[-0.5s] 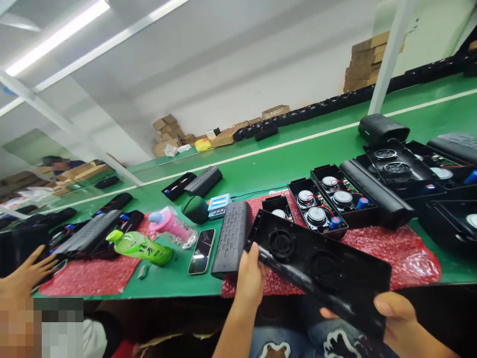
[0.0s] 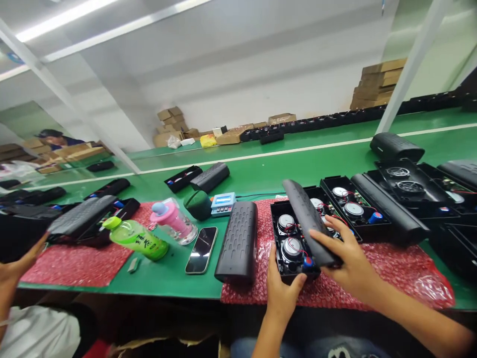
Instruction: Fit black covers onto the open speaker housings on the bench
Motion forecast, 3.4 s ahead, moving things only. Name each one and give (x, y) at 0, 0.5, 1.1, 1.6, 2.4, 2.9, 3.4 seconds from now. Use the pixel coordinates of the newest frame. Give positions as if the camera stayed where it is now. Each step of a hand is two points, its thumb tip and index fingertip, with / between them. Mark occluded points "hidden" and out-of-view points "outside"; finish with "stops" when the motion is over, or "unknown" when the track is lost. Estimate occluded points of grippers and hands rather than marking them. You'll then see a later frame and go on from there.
black textured speaker cover: (309, 223) (292, 232) (287, 233) (285, 232) (288, 239) (281, 242) hidden
black speaker with fitted cover: (238, 242) (238, 242) (238, 242) (238, 242) (238, 242) (239, 241) (236, 252)
left hand: (301, 273)/(273, 246) (295, 274)/(276, 249) (296, 278)/(277, 248) (297, 274)/(275, 246) (277, 267)/(262, 237) (258, 257)/(233, 221) (240, 253)/(223, 232)
right hand: (321, 255)/(309, 233) (286, 272)/(280, 243) (284, 273)/(280, 249) (287, 266)/(281, 249) (288, 224)/(284, 213) unknown

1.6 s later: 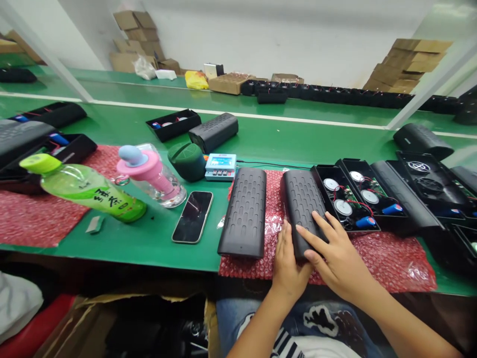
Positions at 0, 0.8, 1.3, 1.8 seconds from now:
black textured speaker cover: (304, 211) (309, 219) (300, 222) hidden
black speaker with fitted cover: (244, 212) (244, 212) (246, 213) (242, 226)
left hand: (312, 256)/(289, 225) (304, 252)/(286, 215) (271, 236)/(239, 190) (254, 231)/(225, 201)
right hand: (308, 249)/(299, 229) (309, 203)/(303, 189) unknown

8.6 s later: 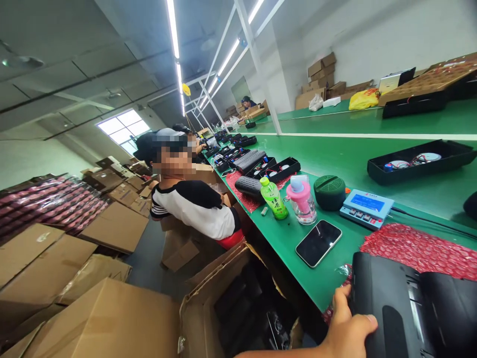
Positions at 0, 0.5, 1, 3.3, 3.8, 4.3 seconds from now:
black speaker with fitted cover: hidden (383, 309) (390, 336) hidden (387, 284) (385, 311)

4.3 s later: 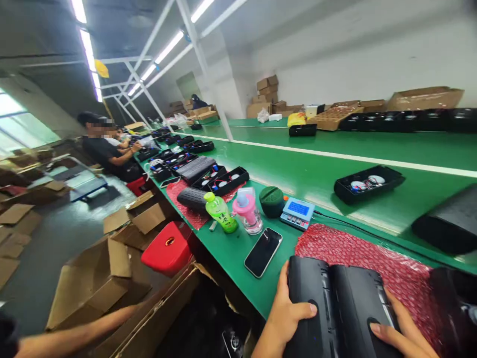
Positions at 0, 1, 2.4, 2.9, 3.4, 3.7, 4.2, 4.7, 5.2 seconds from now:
black textured speaker cover: (364, 313) outside (391, 348) (371, 294) (389, 350) (384, 354) stops
black speaker with fitted cover: (312, 306) (315, 335) (310, 307) (310, 303) (309, 298) (316, 335) stops
left hand: (314, 309)/(291, 260) (317, 295)/(293, 259) (316, 289)/(291, 259) unknown
right hand: (374, 314)/(380, 285) (378, 318)/(382, 280) outside/(395, 306) outside/(386, 303) outside/(393, 310) outside/(395, 310) stops

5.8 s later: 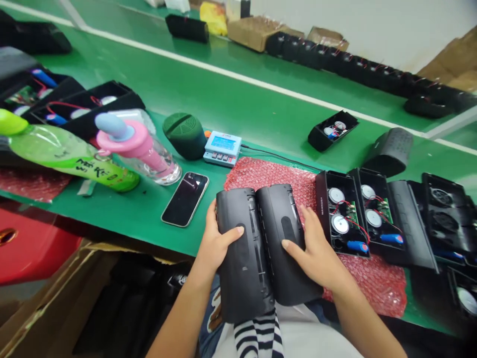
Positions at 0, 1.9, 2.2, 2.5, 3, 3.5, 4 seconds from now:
black textured speaker cover: (287, 243) hidden (314, 95) (331, 113) stops
black speaker with fitted cover: (243, 254) hidden hidden hidden (241, 240) (247, 253) (247, 254)
open black speaker housing: (333, 130) (333, 130) (333, 130) (382, 119) (414, 114) (333, 213) (307, 211)

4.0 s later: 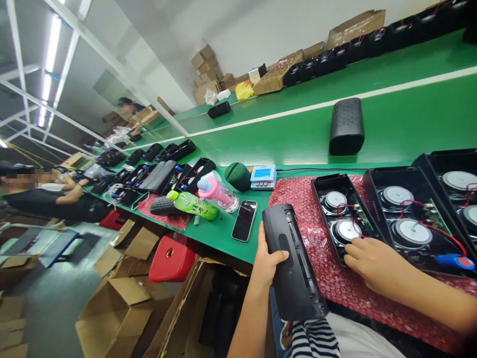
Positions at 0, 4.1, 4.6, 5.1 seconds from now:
black speaker with fitted cover: (292, 261) (277, 216) (277, 215) (287, 256)
left hand: (286, 252)/(263, 222) (273, 234)/(277, 223) (275, 235)/(272, 224) (284, 258)/(262, 227)

